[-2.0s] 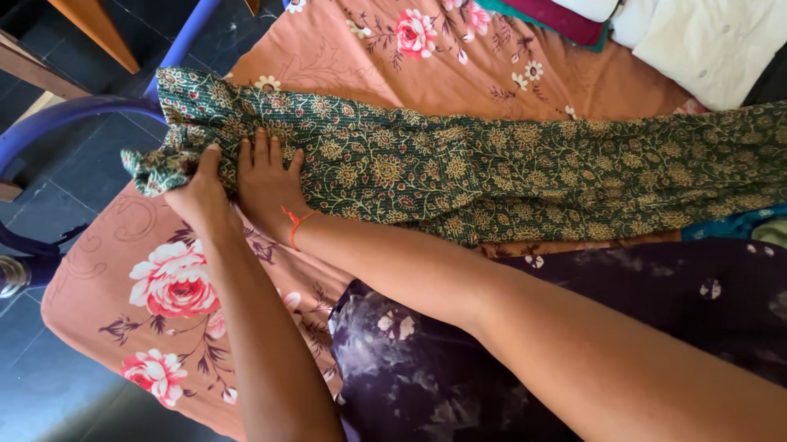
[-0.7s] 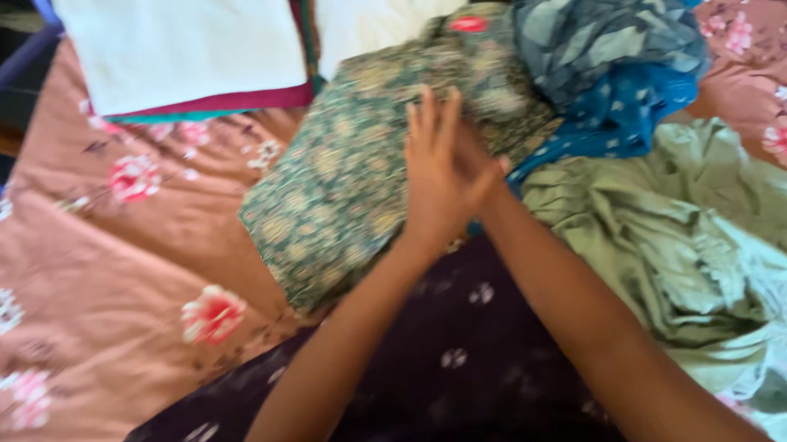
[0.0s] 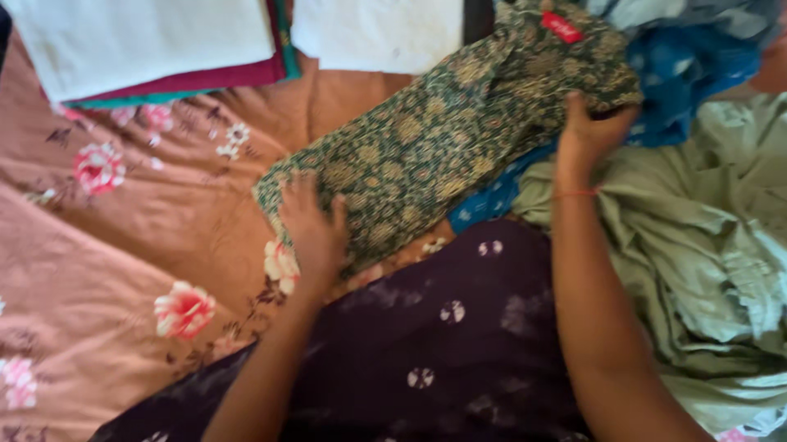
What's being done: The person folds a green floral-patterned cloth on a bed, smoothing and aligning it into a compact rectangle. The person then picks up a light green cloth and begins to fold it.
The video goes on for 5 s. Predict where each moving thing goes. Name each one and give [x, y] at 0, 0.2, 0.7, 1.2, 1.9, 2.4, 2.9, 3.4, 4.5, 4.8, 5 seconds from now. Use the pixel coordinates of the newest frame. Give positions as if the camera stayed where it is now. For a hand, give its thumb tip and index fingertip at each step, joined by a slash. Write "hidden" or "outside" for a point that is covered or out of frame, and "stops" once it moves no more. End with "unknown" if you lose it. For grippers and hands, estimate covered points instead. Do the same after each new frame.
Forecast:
green floral-patterned cloth: [437, 145] [416, 160] [397, 154] [202, 219] [212, 219] [212, 219] [222, 211] [234, 220] [224, 216] [229, 221] [219, 210]
left hand: [338, 199]/[308, 175] [261, 198]/[246, 192] [254, 179]/[255, 173] [1, 236]/outside [255, 282]/[219, 224] [241, 267]/[231, 231] [254, 266]/[231, 229] [324, 148]/[313, 133] [351, 187]/[342, 163] [351, 188]/[323, 155] [343, 192]/[322, 160]
right hand: [573, 90]/[623, 79] [494, 108]/[530, 80] [284, 254]/[271, 206] [51, 331]/[24, 297] [312, 256]/[294, 211] [359, 200]/[326, 172] [391, 196]/[370, 183] [363, 128]/[373, 132] [371, 176]/[372, 160] [373, 167]/[377, 161] [336, 144]/[334, 135]

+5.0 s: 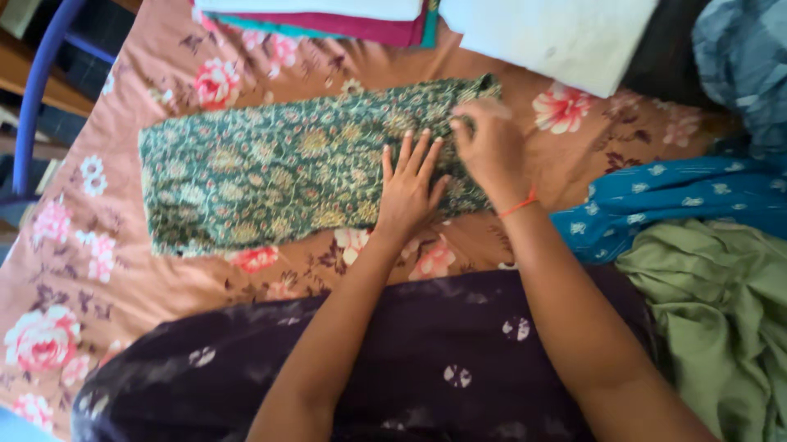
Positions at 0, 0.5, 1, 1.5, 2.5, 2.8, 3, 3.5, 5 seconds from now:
green floral-patterned cloth: [320, 163] [320, 163] [320, 163] [320, 163] [304, 170] [299, 174] [297, 175] [287, 173] [285, 177]
left hand: [445, 179]/[435, 141] [265, 213]/[270, 176] [275, 234]/[261, 195] [247, 191]/[198, 156] [184, 261]/[137, 216] [180, 255]/[146, 226] [163, 254]/[149, 244] [142, 247]/[119, 231] [156, 143]/[119, 121]
right hand: [456, 127]/[457, 117] [382, 224]/[344, 188] [393, 222]/[360, 191] [264, 165]/[271, 125] [213, 226]/[212, 181] [217, 228]/[219, 181] [221, 227]/[223, 181] [224, 223]/[216, 175] [224, 116]/[237, 99]

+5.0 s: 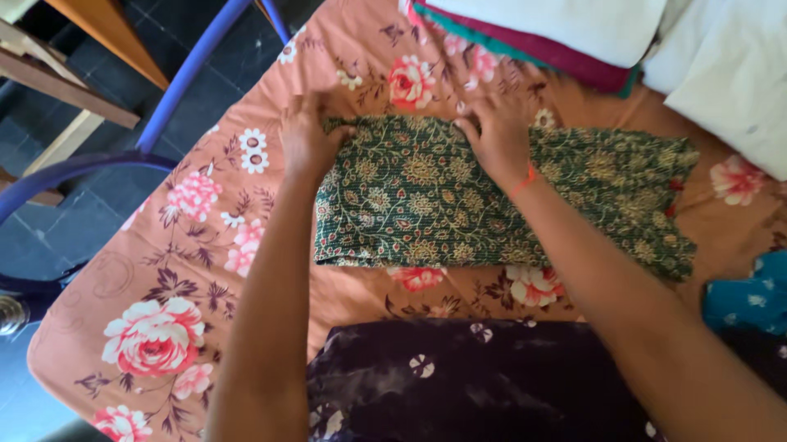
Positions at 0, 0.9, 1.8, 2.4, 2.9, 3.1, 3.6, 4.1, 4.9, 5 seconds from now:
green floral-patterned cloth: [492, 199] [496, 194] [485, 194] [469, 189] [483, 191] [483, 191] [483, 191] [488, 190] [503, 201] [513, 207]
left hand: [349, 129]/[321, 98] [349, 194]/[334, 185] [470, 185]/[450, 134] [467, 184]/[448, 132] [465, 180]/[444, 130] [463, 180]/[442, 130] [396, 175]/[377, 135] [334, 187]/[314, 185] [386, 167]/[378, 159] [418, 163]/[412, 152]
right hand: [449, 123]/[464, 108] [416, 237]/[444, 192] [506, 178]/[530, 144] [651, 163]/[653, 170] [542, 216]/[574, 186] [515, 240]/[553, 197] [528, 243]/[560, 205] [423, 272]/[457, 221] [436, 261]/[472, 209] [447, 254]/[474, 206]

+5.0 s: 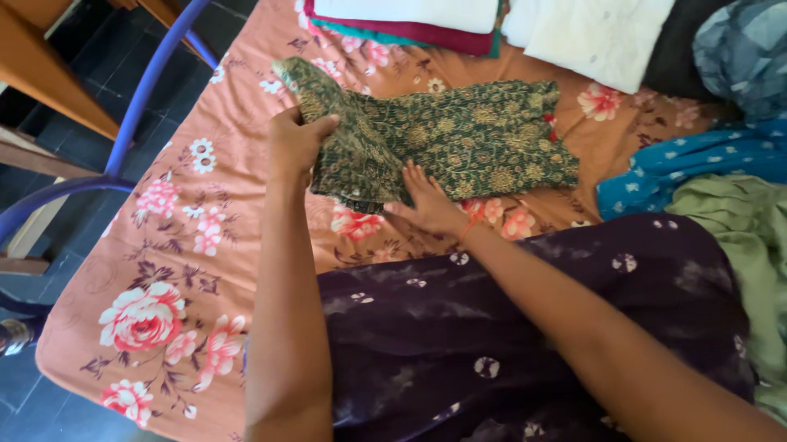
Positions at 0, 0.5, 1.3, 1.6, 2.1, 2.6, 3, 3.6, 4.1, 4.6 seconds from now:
green floral-patterned cloth: [424, 141] [501, 116] [563, 116] [563, 116] [536, 126] [527, 52] [516, 117] [495, 118] [483, 123] [485, 125]
left hand: [337, 118]/[332, 112] [592, 113]/[582, 71] [538, 156]/[516, 112] [541, 157]/[520, 111] [483, 131]/[465, 121] [494, 45]/[488, 12] [539, 169]/[543, 147] [483, 137]/[451, 123] [409, 110]/[400, 120] [468, 119]/[446, 97]
right hand: [388, 203]/[407, 163] [569, 98]/[546, 99] [588, 143]/[611, 117] [526, 128]/[550, 91] [526, 133]/[544, 101] [526, 123]/[519, 101] [555, 99]/[542, 103] [531, 95]/[537, 83] [533, 90]/[535, 89] [518, 106]/[528, 107]

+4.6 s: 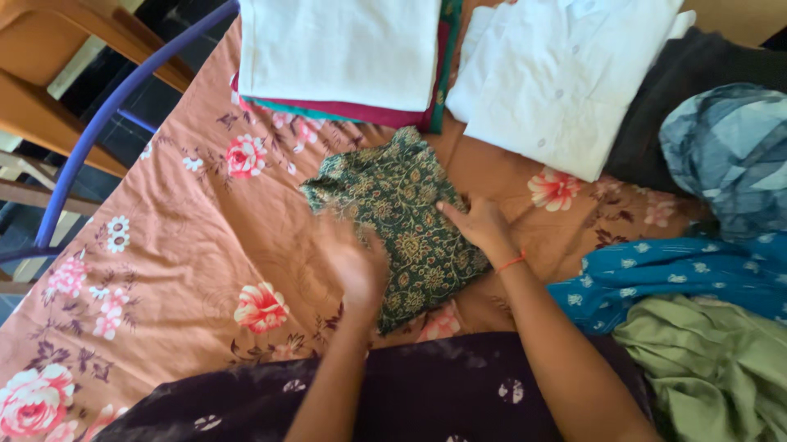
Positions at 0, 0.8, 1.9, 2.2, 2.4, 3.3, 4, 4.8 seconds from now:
green floral-patterned cloth: [403, 227] [403, 223] [356, 260] [357, 243] [360, 135] [355, 33] stops
left hand: [374, 227]/[349, 206] [361, 195]/[389, 187] [282, 249]/[300, 240] [293, 214]/[302, 208] [293, 90]/[297, 81] [351, 49]/[331, 17] [351, 40]/[331, 7] [442, 289]/[433, 258]
right hand: [439, 208]/[458, 204] [407, 243]/[391, 224] [392, 256]/[384, 249] [374, 238]/[374, 220] [387, 139]/[389, 121] [355, 31]/outside [367, 55]/[375, 24] [442, 299]/[451, 258]

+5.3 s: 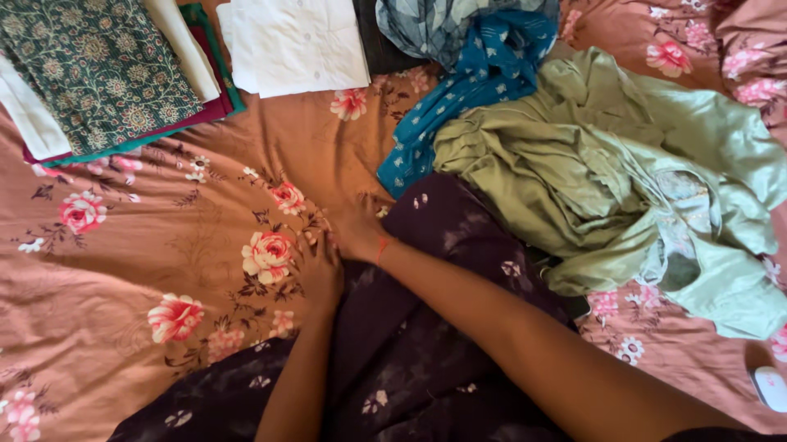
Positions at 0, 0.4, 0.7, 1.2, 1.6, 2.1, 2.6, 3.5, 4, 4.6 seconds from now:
light green cloth: [547, 184] [547, 184] [522, 161] [330, 246] [395, 226] [269, 240] [60, 296] [198, 198] [187, 194] [173, 223]
left hand: [335, 247]/[320, 231] [339, 256]/[316, 237] [303, 239]/[269, 228] [138, 306]/[100, 300] [318, 300]/[294, 265] [75, 289]/[71, 270] [59, 317]/[52, 319] [224, 267]/[183, 235] [208, 266]/[195, 248] [127, 267]/[132, 258]
right hand: [336, 238]/[333, 216] [443, 156]/[457, 141] [393, 93]/[405, 87] [130, 348]/[109, 318] [335, 284]/[300, 218] [248, 202]/[243, 187] [111, 174]/[70, 128] [225, 164]/[224, 162] [238, 202]/[209, 190] [215, 249]/[216, 238]

